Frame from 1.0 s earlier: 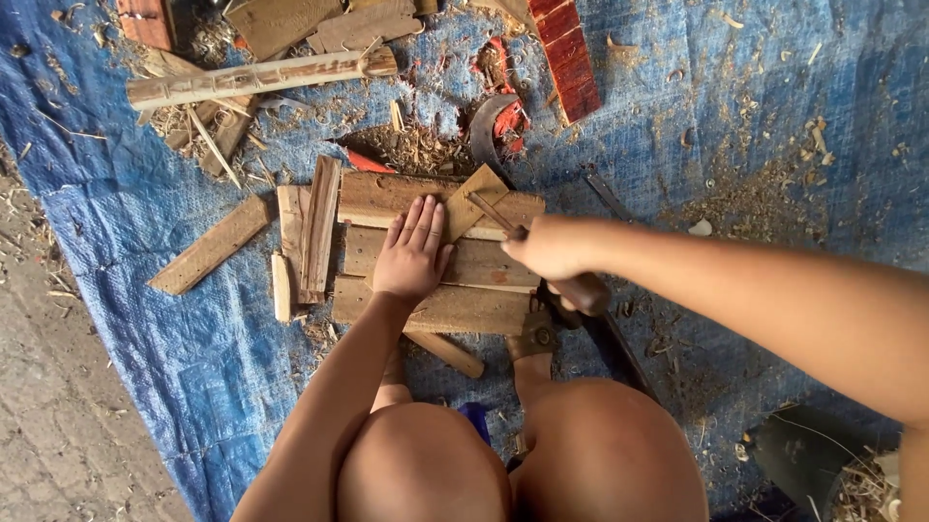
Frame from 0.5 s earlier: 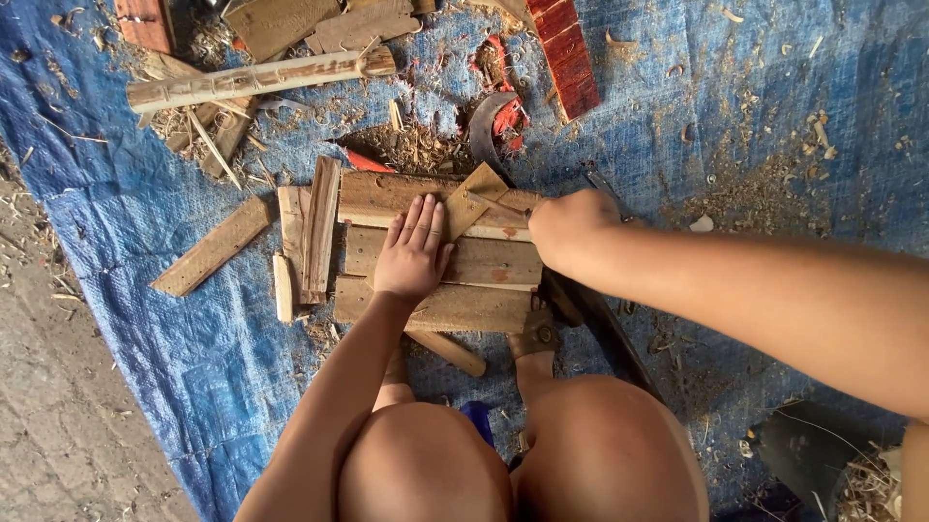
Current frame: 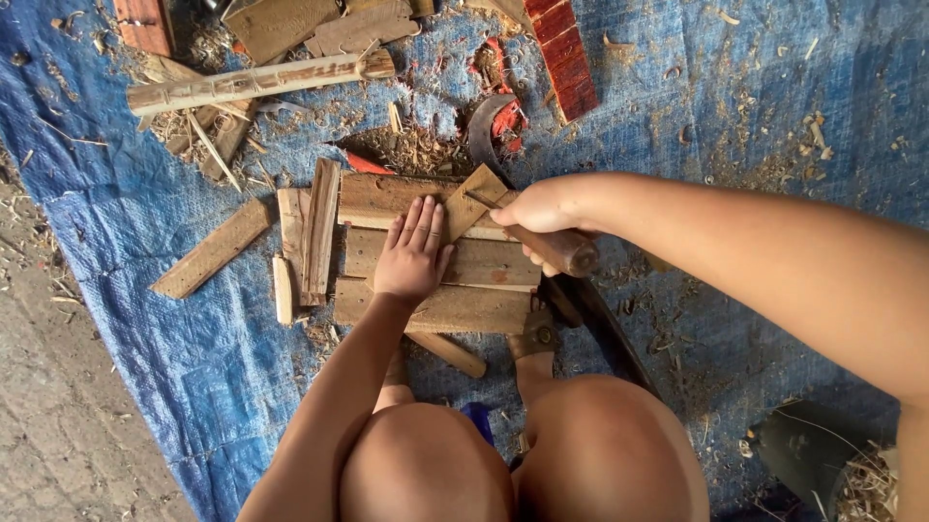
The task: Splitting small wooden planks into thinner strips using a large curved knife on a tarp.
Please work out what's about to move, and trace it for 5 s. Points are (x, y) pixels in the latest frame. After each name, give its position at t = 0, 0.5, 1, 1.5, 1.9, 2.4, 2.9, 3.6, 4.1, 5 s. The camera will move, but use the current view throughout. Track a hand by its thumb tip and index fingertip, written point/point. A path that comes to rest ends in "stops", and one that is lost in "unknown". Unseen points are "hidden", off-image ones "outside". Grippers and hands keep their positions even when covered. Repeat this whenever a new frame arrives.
curved knife with wooden handle: (515, 225) (517, 213) (513, 221) (556, 178) (558, 236) (545, 240) (540, 229) (529, 241) (518, 242) (511, 222)
right hand: (497, 212)/(530, 246) (538, 230)/(563, 224) (498, 204)/(530, 249) (569, 180)/(596, 213) (573, 245)/(600, 247) (551, 261)/(578, 256) (557, 242)/(581, 247) (536, 260)/(564, 265) (499, 246)/(529, 284) (507, 232)/(539, 260)

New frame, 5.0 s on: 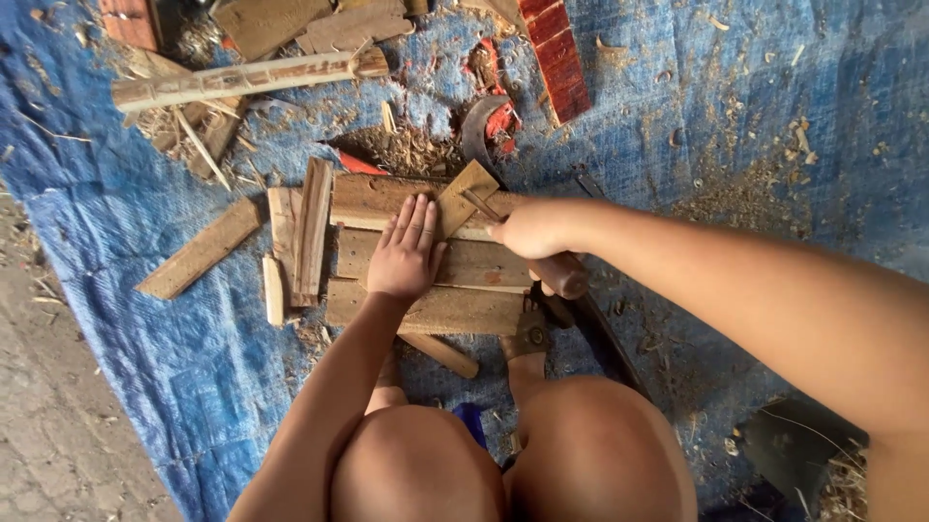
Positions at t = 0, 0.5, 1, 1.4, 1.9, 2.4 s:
curved knife with wooden handle: (502, 222) (504, 220) (505, 219) (514, 215) (503, 222) (544, 241)
right hand: (499, 232)/(531, 260) (542, 194)/(571, 203) (505, 233)/(537, 246) (529, 232)/(549, 233) (494, 214)/(524, 229) (555, 264)/(581, 263)

